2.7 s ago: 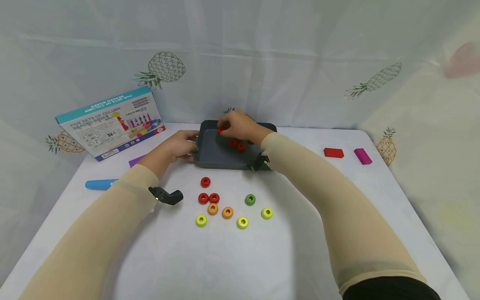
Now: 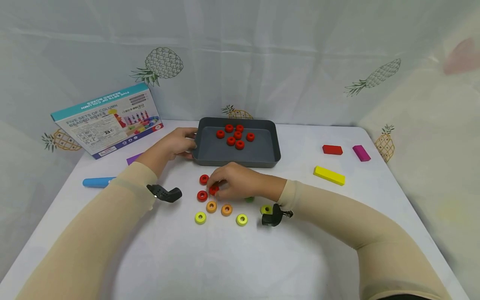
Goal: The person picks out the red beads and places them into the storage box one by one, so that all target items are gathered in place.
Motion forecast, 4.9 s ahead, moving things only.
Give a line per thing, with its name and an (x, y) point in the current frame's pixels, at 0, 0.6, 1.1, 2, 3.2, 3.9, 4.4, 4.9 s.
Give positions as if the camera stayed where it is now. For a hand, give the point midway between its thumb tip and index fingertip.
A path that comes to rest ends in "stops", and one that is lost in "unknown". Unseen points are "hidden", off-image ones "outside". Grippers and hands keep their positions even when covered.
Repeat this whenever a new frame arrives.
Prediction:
red ring bead: (214, 190) (217, 149) (219, 137) (217, 140) stops
red ring bead: (204, 179) (204, 179) (204, 179) (204, 179) (204, 179) (205, 182) (211, 165) (218, 143)
right hand: (211, 193) (216, 150) (218, 136) (215, 140) (202, 179) (201, 185) (207, 167) (217, 145)

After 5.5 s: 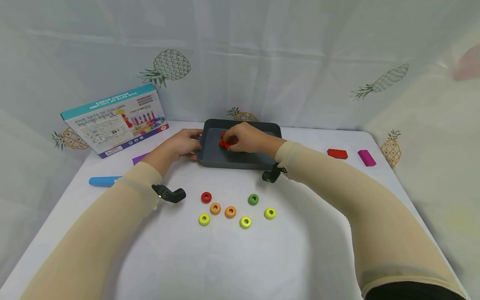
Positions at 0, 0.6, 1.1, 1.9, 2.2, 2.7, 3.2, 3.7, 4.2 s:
red ring bead: (206, 197) (206, 197) (206, 197) (206, 196) (210, 187) (229, 145) (248, 125) (252, 128) (253, 131)
right hand: (226, 146) (227, 146) (217, 169) (202, 201) (208, 190) (229, 145) (249, 125) (253, 128) (255, 128)

